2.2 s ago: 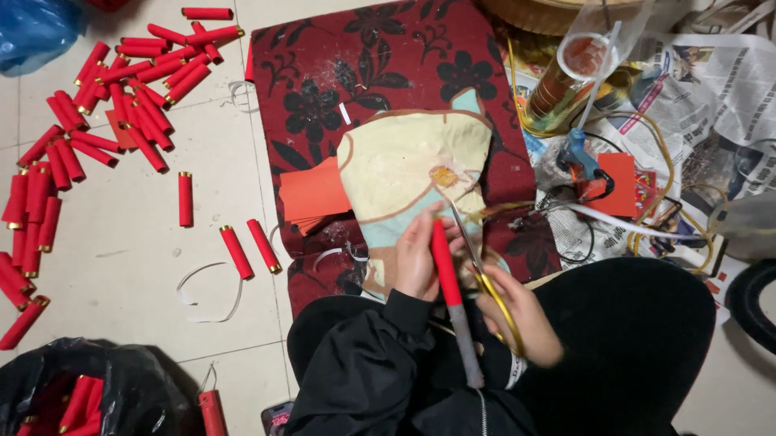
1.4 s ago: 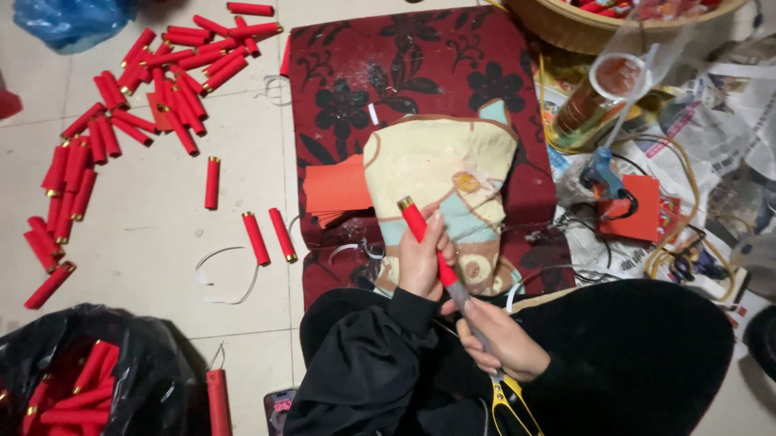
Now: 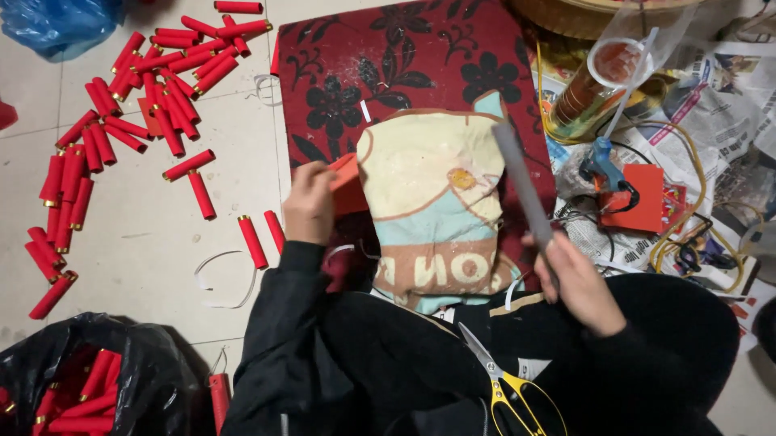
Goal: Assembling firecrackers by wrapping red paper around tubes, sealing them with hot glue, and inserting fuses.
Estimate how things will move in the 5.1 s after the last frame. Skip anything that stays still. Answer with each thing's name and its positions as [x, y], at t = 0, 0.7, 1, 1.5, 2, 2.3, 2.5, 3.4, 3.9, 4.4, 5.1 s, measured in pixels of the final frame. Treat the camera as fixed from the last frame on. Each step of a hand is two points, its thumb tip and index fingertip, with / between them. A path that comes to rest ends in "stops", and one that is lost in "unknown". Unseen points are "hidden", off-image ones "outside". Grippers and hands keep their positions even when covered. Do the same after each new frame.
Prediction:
gray rolling rod: [524, 191] [446, 243] [461, 251] [472, 258] [427, 283] [436, 272] [437, 271] [451, 207] [481, 212] [487, 213] [477, 212]
red wrapping paper sheet: hidden hidden hidden hidden hidden [316, 194] [322, 193] [431, 205] [434, 201] [434, 206] [434, 208]
stack of red paper sheets: [343, 185] [326, 195] [326, 195] [326, 195] [326, 195] [335, 185] [341, 184] [326, 190] stops
left hand: [325, 175]/[334, 170] [397, 246]/[395, 226] [413, 250]/[406, 232] [413, 274]/[422, 249] [416, 271]/[408, 195] [354, 209]/[344, 186] [341, 224]/[320, 193] [418, 228]/[417, 229] [435, 212]/[427, 210] [426, 215]/[421, 211] [410, 228]/[409, 209]
right hand: [550, 238]/[529, 262] [468, 279]/[487, 257] [488, 291]/[494, 274] [489, 296]/[494, 279] [463, 297]/[443, 264] [463, 297]/[448, 267] [463, 293]/[448, 265] [491, 221]/[484, 201] [489, 204]/[491, 202] [482, 216]/[488, 205] [455, 222]/[456, 207]

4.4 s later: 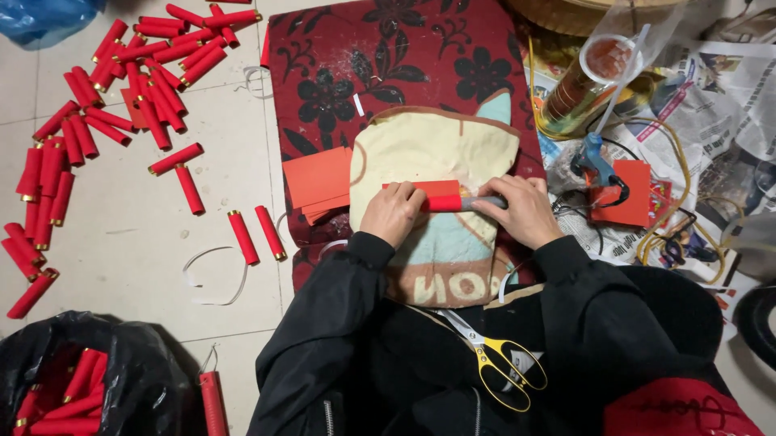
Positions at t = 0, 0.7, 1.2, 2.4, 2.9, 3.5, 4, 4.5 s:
gray rolling rod: [480, 203] [470, 203] [469, 198] [479, 185] [493, 183] [468, 185] [473, 186] [480, 181]
red wrapping paper sheet: [427, 196] [427, 199] [426, 196] [420, 188] [407, 188] [411, 189] [421, 188] [420, 185]
blue hot glue gun: [597, 162] [597, 162] [597, 162] [608, 140] [440, 177] [452, 174] [490, 178] [546, 154]
left hand: [419, 206]/[414, 202] [403, 220]/[402, 200] [407, 207]/[402, 196] [436, 222]/[426, 187] [438, 229]/[425, 191] [436, 229]/[425, 192] [434, 232]/[425, 193] [437, 219]/[425, 182]
right hand: [475, 206]/[481, 195] [449, 213]/[449, 198] [448, 204]/[450, 194] [611, 156]/[625, 161] [451, 193]/[449, 175] [463, 190]/[465, 163] [501, 193]/[503, 168] [555, 181]/[565, 173]

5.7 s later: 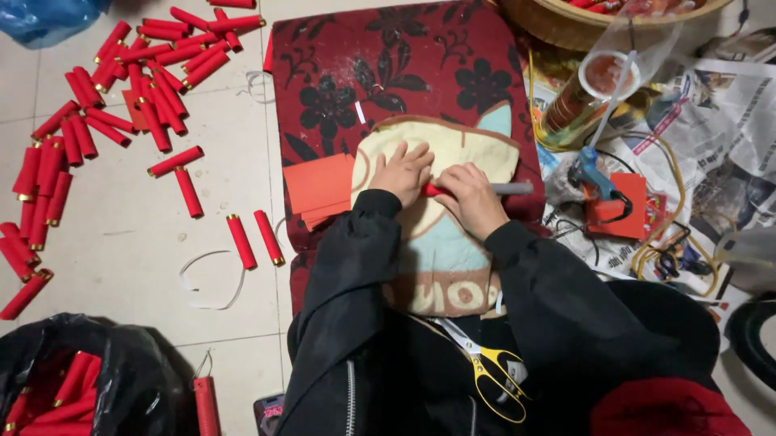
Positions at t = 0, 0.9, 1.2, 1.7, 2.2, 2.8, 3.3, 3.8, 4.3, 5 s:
gray rolling rod: [500, 189] [499, 250] [478, 266] [442, 277] [428, 274] [430, 287] [427, 287] [431, 277] [428, 268] [413, 256]
red wrapping paper sheet: [432, 190] [460, 248] [461, 187] [426, 208] [405, 200] [412, 216] [431, 217] [409, 204] [376, 202] [363, 205]
gold tape strip: hidden hidden hidden [493, 300] [505, 289] [455, 218] [473, 226] [473, 223] [453, 208] [423, 187]
left hand: [430, 168]/[435, 153] [420, 157]/[423, 142] [412, 177]/[426, 167] [422, 193]/[423, 183] [398, 186]/[404, 181] [433, 196]/[437, 191] [466, 224]/[464, 204] [446, 202]/[435, 195] [394, 176]/[399, 169] [386, 178]/[388, 167]
right hand: [434, 196]/[435, 184] [479, 251]/[482, 241] [475, 211]/[463, 196] [443, 224]/[442, 216] [519, 270]/[516, 265] [477, 210]/[467, 203] [487, 185]/[470, 166] [482, 150]/[470, 129] [709, 83]/[659, 81] [439, 192]/[427, 182]

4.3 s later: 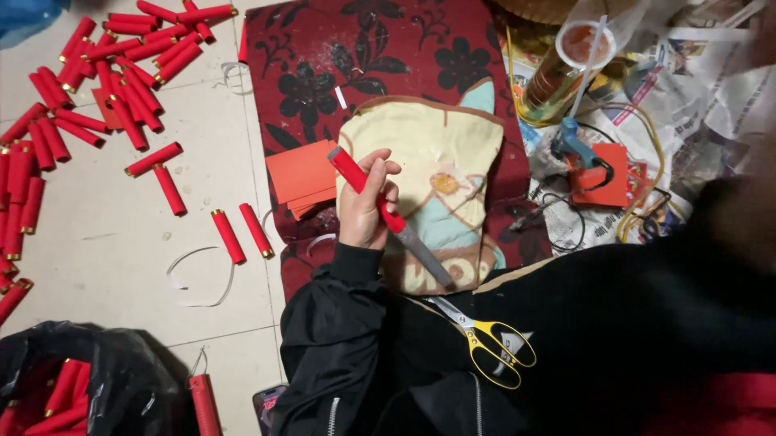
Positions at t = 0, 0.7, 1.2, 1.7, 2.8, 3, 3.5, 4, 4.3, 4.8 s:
gray rolling rod: [420, 252] [404, 239] [409, 241] [410, 241] [412, 238] [412, 240] [414, 248] stops
red wrapping paper sheet: [364, 189] [351, 191] [372, 191] [371, 188] [367, 185] [371, 186] [376, 186] stops
gold tape strip: [440, 188] [409, 169] [407, 168] [405, 167] [405, 164] [409, 165] [407, 159] [411, 169] stops
left hand: [380, 161]/[385, 155] [373, 163]/[374, 153] [401, 170]/[403, 156] [405, 171]/[400, 158] [405, 167]/[396, 161] [407, 170]/[399, 161] [415, 174]/[401, 162] [413, 171]/[403, 167] [416, 174]/[403, 172] [418, 174]/[408, 173]
right hand: [679, 41]/[632, 45] [426, 174]/[413, 165] [420, 167]/[413, 162] [413, 173]/[400, 159] [413, 165]/[407, 165] [414, 165]/[404, 164] [418, 158]/[405, 158] [418, 169]/[406, 165] [421, 168]/[412, 167] [421, 171]/[414, 171]

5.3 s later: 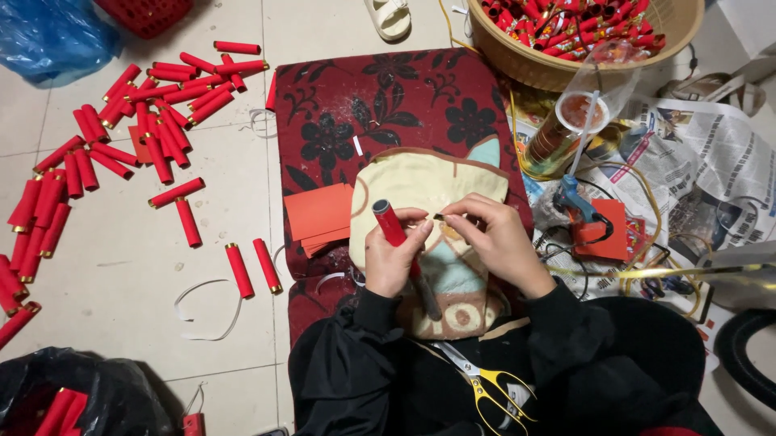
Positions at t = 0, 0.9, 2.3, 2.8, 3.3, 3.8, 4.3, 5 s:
red wrapping paper sheet: [394, 233] [398, 233] [410, 237] [411, 237] [412, 237] [413, 238] [401, 234] [405, 236]
gold tape strip: [438, 218] [437, 225] [448, 245] [447, 244] [449, 250] [453, 246] [445, 230] [444, 222]
left hand: [430, 223]/[421, 216] [436, 228]/[428, 224] [437, 232]/[434, 225] [440, 235]/[435, 229] [443, 238]/[439, 229] [443, 234]/[441, 227] [433, 230]/[431, 223] [434, 229]/[437, 220]
right hand: [446, 215]/[437, 215] [443, 225]/[435, 223] [437, 221]/[437, 220] [445, 227]/[450, 229] [445, 230]/[447, 227] [452, 236]/[461, 232] [453, 243]/[454, 201] [447, 226]/[447, 216]

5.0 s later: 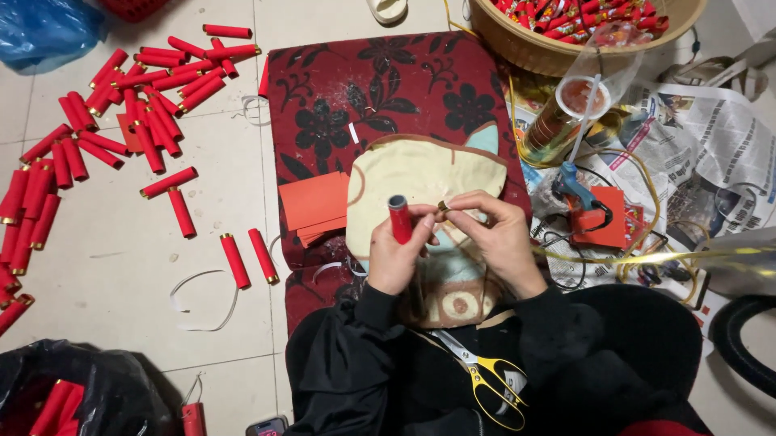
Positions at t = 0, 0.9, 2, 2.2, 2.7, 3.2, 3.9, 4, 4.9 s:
gray rolling rod: [417, 288] [416, 285] [416, 294] [415, 303] [430, 301] [428, 303] [433, 318] stops
red wrapping paper sheet: [401, 225] [410, 222] [417, 238] [414, 241] [422, 246] [418, 246] [417, 255] [420, 259] [419, 247]
gold tape strip: [441, 211] [451, 210] [438, 208] [437, 205] [437, 210] [444, 208] [446, 206] [445, 207] [467, 226]
left hand: [432, 218]/[434, 209] [420, 203]/[421, 183] [411, 202]/[429, 185] [404, 205]/[424, 192] [402, 210]/[428, 204] [398, 208]/[420, 201] [400, 212]/[412, 203] [410, 217]/[411, 206] [405, 202]/[416, 208]
right hand: [445, 215]/[445, 204] [463, 215]/[455, 206] [447, 214]/[451, 207] [460, 215]/[464, 209] [458, 213]/[463, 207] [477, 211]/[481, 205] [479, 205]/[483, 200] [476, 204]/[481, 200] [488, 345]/[487, 324]

